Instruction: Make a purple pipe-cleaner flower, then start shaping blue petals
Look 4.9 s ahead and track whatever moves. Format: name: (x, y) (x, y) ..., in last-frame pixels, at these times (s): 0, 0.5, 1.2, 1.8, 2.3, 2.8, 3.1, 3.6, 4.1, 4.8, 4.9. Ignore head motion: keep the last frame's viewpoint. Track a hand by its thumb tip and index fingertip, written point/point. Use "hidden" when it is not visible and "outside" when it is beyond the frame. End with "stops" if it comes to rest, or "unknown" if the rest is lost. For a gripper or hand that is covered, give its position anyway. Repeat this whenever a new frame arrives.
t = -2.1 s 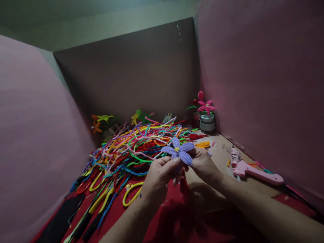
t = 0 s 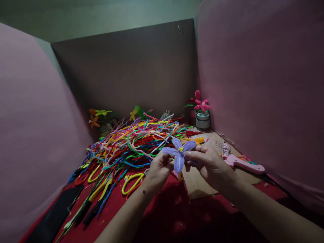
purple pipe-cleaner flower: (180, 150) (179, 152) (171, 141) (171, 141) (174, 152) (179, 154) (180, 155) (176, 157) (177, 152) (189, 133) (189, 133)
yellowish tape roll: (180, 176) (184, 180) (178, 170) (177, 162) hidden hidden hidden (173, 170) (174, 170) (177, 161) (176, 161)
left hand: (179, 163)/(181, 159) (181, 168)/(183, 176) (176, 154)/(178, 153) (172, 151)/(174, 149) (164, 148)/(167, 155) (173, 157)/(172, 163) (174, 157)/(173, 161) (170, 147)/(169, 157) (168, 142)/(169, 154) (179, 160)/(178, 158) (177, 159)/(176, 158)
right hand: (186, 155)/(183, 157) (185, 158)/(183, 160) (182, 164)/(177, 160) (169, 154)/(169, 157) (174, 155)/(176, 160) (176, 158)/(178, 165) (177, 159)/(178, 165) (177, 160)/(178, 167) (177, 159)/(175, 164) (180, 144)/(178, 147) (181, 143)/(178, 146)

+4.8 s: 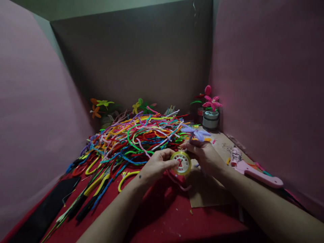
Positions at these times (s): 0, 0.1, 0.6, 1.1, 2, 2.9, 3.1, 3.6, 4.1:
purple pipe-cleaner flower: (195, 132) (195, 133) (188, 132) (208, 135) (198, 136) stops
yellowish tape roll: (180, 163) (179, 163) (184, 167) (210, 168) (201, 161) stops
pink pipe cleaner: (177, 184) (177, 184) (180, 185) (183, 187) (170, 177) (163, 169) (163, 170) (155, 165) (161, 164)
left hand: (183, 163)/(181, 160) (180, 162)/(180, 160) (182, 166)/(184, 163) (188, 173)/(188, 174) (155, 143)/(156, 144) (162, 145)/(161, 148) (162, 145)/(161, 149) (139, 135)/(140, 137) (152, 159)/(154, 161)
right hand: (185, 145)/(182, 148) (186, 144)/(183, 146) (185, 148)/(187, 151) (203, 152)/(203, 153) (196, 147)/(196, 149) (171, 179)/(173, 182) (171, 178)/(171, 181) (173, 183)/(168, 185) (172, 175)/(167, 178)

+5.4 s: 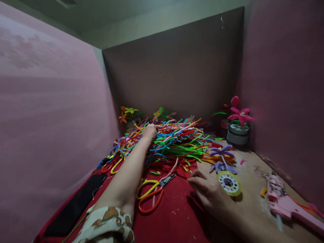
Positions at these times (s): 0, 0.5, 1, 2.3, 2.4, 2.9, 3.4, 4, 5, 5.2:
bunch of blue pipe cleaners: hidden hidden hidden (199, 184) (200, 190) (199, 182) (209, 181) (205, 185) (207, 183) (210, 180)
left hand: (159, 130)/(157, 127) (159, 136)/(160, 137) (155, 143)/(156, 141) (176, 172)/(176, 175) (167, 153)/(168, 153) (161, 138)/(161, 137) (173, 154)/(173, 156) (151, 129)/(150, 129) (189, 188)/(196, 186) (170, 166)/(176, 163)
right hand: (194, 187)/(187, 186) (193, 187)/(186, 187) (192, 188)/(186, 189) (196, 171)/(193, 181) (196, 170)/(193, 179) (197, 170)/(195, 175) (204, 161)/(195, 172) (204, 161)/(193, 170) (204, 160)/(202, 173) (210, 157)/(209, 169)

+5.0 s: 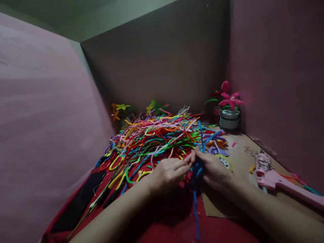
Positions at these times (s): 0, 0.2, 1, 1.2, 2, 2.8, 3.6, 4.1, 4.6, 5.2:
bunch of blue pipe cleaners: (198, 167) (201, 164) (204, 171) (202, 171) (204, 163) (202, 171) (199, 170) (214, 167) (216, 169) (215, 164)
green pipe cleaner: hidden (186, 181) (186, 181) (186, 181) (186, 181) (186, 181) (186, 181) (186, 181) (186, 181) (192, 165)
left hand: (183, 174)/(189, 172) (165, 156)/(170, 154) (159, 149)/(161, 151) (157, 139)/(157, 141) (177, 166)/(178, 165) (177, 146)/(179, 146) (187, 152)/(187, 152) (161, 145)/(167, 138) (176, 152)/(177, 147) (189, 174)/(192, 175)
right hand: (195, 147)/(193, 159) (200, 143)/(199, 154) (198, 145)/(193, 153) (197, 146)/(192, 154) (202, 140)/(203, 149) (195, 149)/(193, 151) (186, 157)/(189, 155) (213, 147)/(217, 147) (219, 141)/(226, 146) (214, 148)/(218, 148)

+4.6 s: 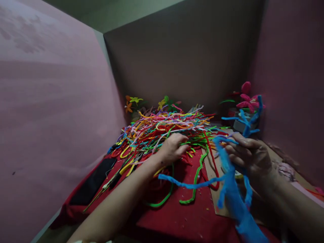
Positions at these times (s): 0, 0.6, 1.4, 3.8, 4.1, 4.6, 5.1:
bunch of blue pipe cleaners: (234, 169) (232, 164) (228, 165) (222, 166) (214, 168) (178, 158) (207, 160)
green pipe cleaner: (196, 177) (205, 163) (198, 157) hidden hidden hidden hidden
green pipe cleaner: (169, 194) (169, 194) (169, 194) (169, 194) (169, 194) (166, 189) (163, 183)
left hand: (189, 148)/(190, 144) (199, 171)/(203, 172) (184, 159)/(185, 161) unknown
right hand: (240, 142)/(247, 147) (233, 148)/(237, 149) (229, 151)/(231, 150) (221, 153)/(220, 151) (205, 154)/(201, 152) (168, 144)/(169, 149) (200, 142)/(201, 147)

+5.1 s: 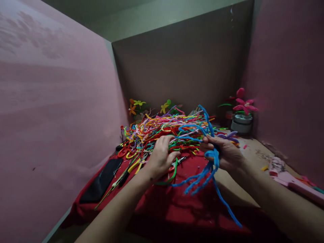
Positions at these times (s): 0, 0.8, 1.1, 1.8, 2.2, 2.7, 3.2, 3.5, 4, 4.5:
bunch of blue pipe cleaners: (213, 152) (248, 150) (219, 155) (209, 152) (202, 149) (204, 149) (190, 147) stops
left hand: (180, 153)/(177, 140) (169, 140)/(175, 138) (172, 144)/(178, 139) (176, 133)/(176, 138) (197, 144)/(198, 145) (185, 135)/(181, 134) (163, 109)/(159, 109) (186, 150)/(185, 152) (185, 141)/(182, 143) (181, 144)/(181, 142)
right hand: (205, 137)/(206, 141) (245, 125)/(250, 135) (213, 138)/(218, 142) (206, 139)/(206, 139) (198, 139)/(199, 139) (201, 138)/(204, 138) (190, 135)/(189, 140) (197, 140)/(192, 140) (192, 148)/(193, 147) (194, 151)/(199, 153)

